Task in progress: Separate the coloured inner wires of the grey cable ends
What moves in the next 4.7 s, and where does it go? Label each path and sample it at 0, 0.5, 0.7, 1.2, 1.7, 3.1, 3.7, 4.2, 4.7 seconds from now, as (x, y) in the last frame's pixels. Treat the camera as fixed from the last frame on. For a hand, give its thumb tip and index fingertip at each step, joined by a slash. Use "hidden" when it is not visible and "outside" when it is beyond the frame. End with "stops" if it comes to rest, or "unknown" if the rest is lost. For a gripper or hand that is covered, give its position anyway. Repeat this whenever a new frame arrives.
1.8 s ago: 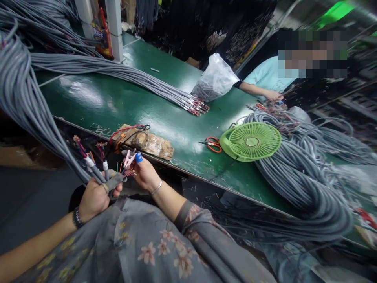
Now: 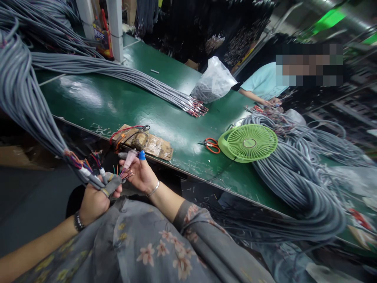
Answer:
bunch of grey cables with coloured wire ends: (95, 181) (97, 180) (98, 179) (98, 180) (91, 184) (113, 183) (98, 176) (102, 178) (95, 178)
left hand: (129, 179)/(119, 185) (127, 176)/(119, 181) (126, 176)/(118, 181) (127, 176)/(119, 182) (122, 178)/(116, 184) (128, 190)/(122, 192) (125, 181)/(117, 181) (127, 183)/(120, 186) (122, 179)/(115, 183)
right hand: (137, 145)/(126, 159) (130, 148)/(125, 157) (130, 147)/(126, 157) (133, 146)/(126, 156) (131, 148)/(124, 158) (116, 185)/(123, 182) (136, 152)/(129, 165) (119, 175)/(122, 172) (115, 170)/(122, 172)

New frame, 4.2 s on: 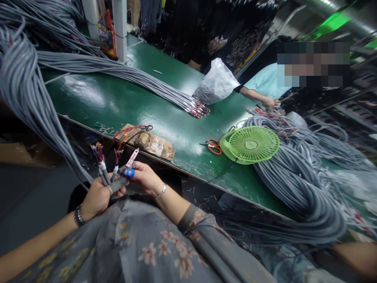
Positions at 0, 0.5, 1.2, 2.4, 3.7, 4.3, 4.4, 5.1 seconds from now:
bunch of grey cables with coloured wire ends: (105, 176) (98, 177) (93, 175) (101, 172) (93, 176) (94, 174) stops
left hand: (129, 182)/(122, 185) (125, 178)/(118, 182) (118, 175)/(114, 177) (130, 178)/(122, 178) (120, 178)/(115, 178) (123, 177)/(117, 177) stops
right hand: (122, 174)/(125, 171) (118, 169)/(125, 171) (117, 174)/(126, 173) (136, 148)/(129, 161) (119, 174)/(127, 175) (134, 150)/(129, 162) (134, 149)/(130, 160) (135, 145)/(128, 157)

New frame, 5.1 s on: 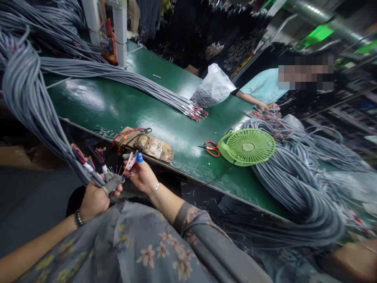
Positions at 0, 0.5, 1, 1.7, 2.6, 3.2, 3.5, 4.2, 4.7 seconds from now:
bunch of grey cables with coloured wire ends: (96, 178) (99, 174) (95, 181) (99, 174) (110, 184) (98, 177) (100, 174) (101, 174) (98, 181)
left hand: (122, 181)/(118, 181) (125, 177)/(119, 177) (124, 182)/(118, 182) (123, 177)/(118, 176) (129, 191)/(122, 194) (126, 182)/(120, 180) (129, 180)/(121, 179) (130, 180)/(122, 181) (125, 183)/(119, 182)
right hand: (134, 147)/(127, 159) (134, 149)/(128, 157) (139, 146)/(127, 160) (132, 151)/(129, 159) (113, 181)/(121, 179) (134, 153)/(130, 164) (135, 150)/(128, 160) (137, 148)/(127, 161) (128, 170)/(126, 173)

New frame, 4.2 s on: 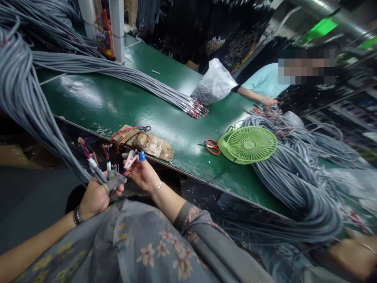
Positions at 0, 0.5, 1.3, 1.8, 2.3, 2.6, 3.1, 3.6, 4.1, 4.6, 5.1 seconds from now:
bunch of grey cables with coloured wire ends: (99, 174) (96, 181) (99, 180) (103, 173) (104, 174) (101, 177) (105, 181) (98, 173) (105, 173) (97, 175) (99, 181)
left hand: (129, 179)/(120, 180) (124, 183)/(118, 182) (124, 185)/(118, 184) (128, 177)/(120, 177) (126, 178)/(121, 177) (126, 181)/(120, 181) (128, 185)/(123, 189) (126, 175)/(119, 177) (131, 176)/(122, 177) (122, 181)/(117, 181) (119, 185)/(115, 187)
right hand: (136, 146)/(126, 159) (127, 170)/(125, 173) (121, 168)/(124, 169) (138, 151)/(128, 164) (133, 145)/(126, 156) (135, 152)/(125, 167) (120, 175)/(127, 176) (134, 153)/(132, 164) (133, 145)/(125, 156) (137, 151)/(130, 165) (118, 178)/(118, 179)

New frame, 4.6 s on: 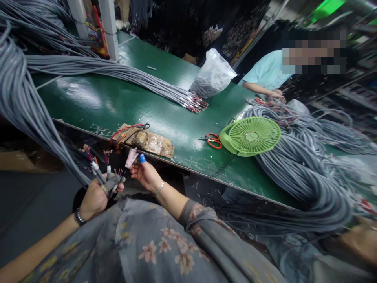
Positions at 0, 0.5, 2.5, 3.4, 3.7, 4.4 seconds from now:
bunch of grey cables with coloured wire ends: (100, 176) (102, 181) (107, 184) (98, 181) (108, 185) (101, 182)
left hand: (125, 180)/(119, 180) (122, 184)/(119, 186) (129, 190)/(125, 179) (121, 181)/(121, 183) (125, 189)/(121, 193) (123, 183)/(121, 191)
right hand: (137, 150)/(131, 164) (120, 178)/(121, 178) (121, 189)/(125, 187) (121, 178)/(130, 175) (111, 186)/(124, 181) (115, 181)/(128, 181)

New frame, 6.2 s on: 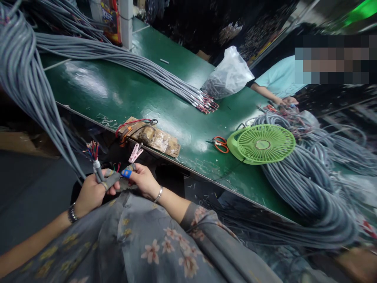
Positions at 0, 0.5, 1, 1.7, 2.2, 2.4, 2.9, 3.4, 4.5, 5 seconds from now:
bunch of grey cables with coloured wire ends: (99, 175) (106, 176) (105, 174) (100, 175) (100, 165) (104, 160) (112, 161) (104, 167) (99, 168) (104, 163)
left hand: (121, 177)/(117, 186) (123, 185)/(115, 193) (125, 183)/(116, 193) (123, 179)/(117, 190) (127, 176)/(115, 185) (131, 172)/(120, 179) (135, 173)/(125, 181) (132, 174)/(123, 183) (129, 173)/(121, 181) (132, 170)/(124, 177)
right hand: (116, 171)/(126, 174) (113, 177)/(123, 173) (121, 178)/(126, 174) (119, 173)/(127, 173) (131, 150)/(130, 159) (140, 142)/(130, 156) (139, 138)/(127, 150) (138, 141)/(130, 152) (137, 141)/(128, 152) (136, 141)/(130, 150)

